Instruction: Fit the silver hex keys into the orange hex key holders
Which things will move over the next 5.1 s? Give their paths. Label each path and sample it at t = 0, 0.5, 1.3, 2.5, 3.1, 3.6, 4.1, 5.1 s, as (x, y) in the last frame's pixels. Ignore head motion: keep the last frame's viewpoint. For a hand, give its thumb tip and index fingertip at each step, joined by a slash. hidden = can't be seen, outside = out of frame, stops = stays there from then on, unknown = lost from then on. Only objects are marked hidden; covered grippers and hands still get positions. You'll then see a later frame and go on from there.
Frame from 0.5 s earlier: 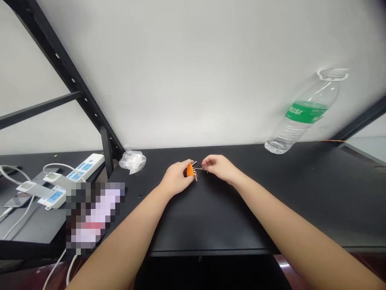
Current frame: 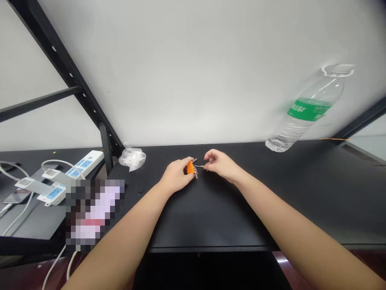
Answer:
orange hex key holder: (190, 168) (191, 168) (191, 168) (190, 168) (195, 174) (195, 171) stops
left hand: (192, 174)/(197, 161) (192, 174)/(197, 161) (191, 174)/(196, 161) (192, 174)/(196, 161) (195, 178)/(200, 172) (195, 176)/(202, 164) (194, 176)/(200, 163) (194, 175)/(198, 160)
right hand: (206, 168)/(206, 161) (211, 167)/(206, 168) (212, 176)/(212, 176) (208, 165)/(201, 168) (203, 169)/(198, 173) (201, 166)/(202, 171) (214, 169)/(214, 171) (211, 164)/(208, 168)

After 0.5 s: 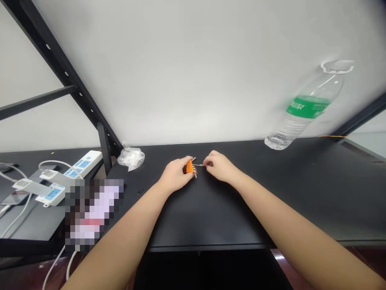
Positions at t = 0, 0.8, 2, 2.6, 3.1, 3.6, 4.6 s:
left hand: (190, 173)/(195, 160) (190, 173)/(195, 159) (190, 173)/(194, 160) (194, 177)/(198, 171) (194, 175)/(200, 163) (193, 175)/(199, 162) (193, 174)/(197, 158)
right hand: (210, 166)/(205, 166) (211, 175)/(211, 175) (207, 163)/(199, 166) (201, 168)/(196, 172) (199, 164)/(200, 170) (213, 167)/(212, 169) (210, 163)/(206, 167)

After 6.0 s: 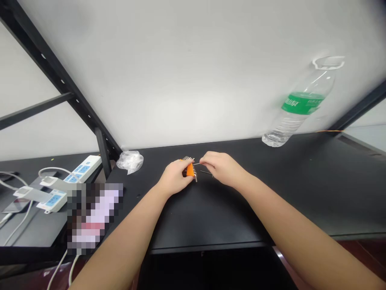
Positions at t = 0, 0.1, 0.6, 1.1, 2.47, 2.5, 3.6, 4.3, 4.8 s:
orange hex key holder: (190, 170) (190, 172) (192, 173) (194, 170) (193, 172) (194, 172) (220, 157) stops
tiny silver hex key: (204, 172) (204, 172) hidden hidden (198, 165) (198, 165) hidden hidden hidden
bunch of silver hex keys: hidden hidden hidden hidden hidden hidden (193, 161) (196, 168) (198, 174)
left hand: (191, 176)/(195, 162) (191, 178)/(197, 164) (192, 178)/(199, 168) (192, 176)/(200, 164) (192, 178)/(198, 167) (193, 178)/(199, 167) (192, 176)/(189, 166) (191, 166)/(189, 168) (194, 166)/(190, 157)
right hand: (206, 164)/(200, 168) (205, 166)/(199, 171) (196, 168)/(201, 170) (197, 164)/(201, 171) (201, 166)/(197, 167) (200, 166)/(198, 167) (220, 161)/(218, 157) (193, 171)/(191, 174) (195, 165)/(193, 166)

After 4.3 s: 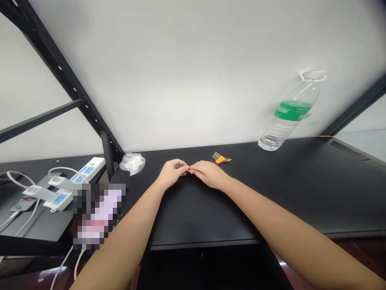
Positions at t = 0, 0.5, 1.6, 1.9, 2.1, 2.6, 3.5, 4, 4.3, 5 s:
bunch of silver hex keys: (195, 170) (198, 175) (194, 171) (193, 170) (195, 172) (195, 178) (193, 170) (193, 171) (198, 166) (211, 180)
left hand: (191, 168)/(189, 170) (194, 168)/(190, 160) (191, 168)/(189, 170) (191, 167)/(190, 169) (191, 169)/(190, 171) (193, 174)/(190, 176) (199, 178)/(197, 165) (198, 177)/(197, 167) (196, 178)/(191, 176) (191, 172)/(188, 168)
right hand: (193, 173)/(191, 176) (194, 167)/(192, 168) (195, 176)/(189, 162) (195, 177)/(188, 175) (195, 173)/(189, 173) (195, 173)/(193, 178) (196, 163)/(197, 169) (195, 160)/(194, 170) (199, 155)/(200, 166) (199, 168)/(209, 174)

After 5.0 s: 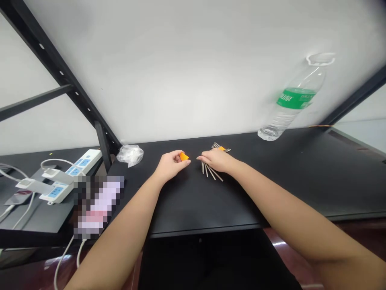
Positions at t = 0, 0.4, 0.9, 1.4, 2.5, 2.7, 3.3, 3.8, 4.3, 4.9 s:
bunch of silver hex keys: (209, 170) (209, 168) (208, 167) (206, 167) (202, 167) (202, 167) (202, 167) (201, 167) (194, 159) (192, 158)
right hand: (198, 158)/(207, 164) (202, 156)/(207, 157) (214, 165)/(208, 166) (212, 164)/(208, 165) (199, 153)/(197, 152) (200, 152)/(197, 152) (208, 158)/(200, 156) (211, 165)/(201, 166) (203, 159)/(199, 158) (205, 166)/(204, 166)

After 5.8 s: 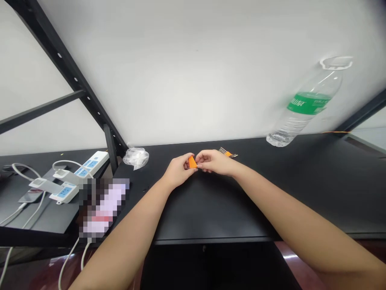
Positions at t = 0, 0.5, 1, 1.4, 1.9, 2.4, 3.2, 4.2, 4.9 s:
left hand: (196, 170)/(197, 160) (190, 166)/(190, 152) (188, 165)/(188, 150) (187, 166)/(188, 152) (190, 167)/(190, 153) (193, 168)/(191, 154) stops
right hand: (199, 166)/(198, 164) (204, 161)/(203, 161) (210, 164)/(207, 164) (210, 163)/(207, 164) (206, 159)/(202, 161) (204, 160)/(200, 162) (210, 164)/(209, 165) (205, 157)/(200, 160) (203, 161)/(199, 162)

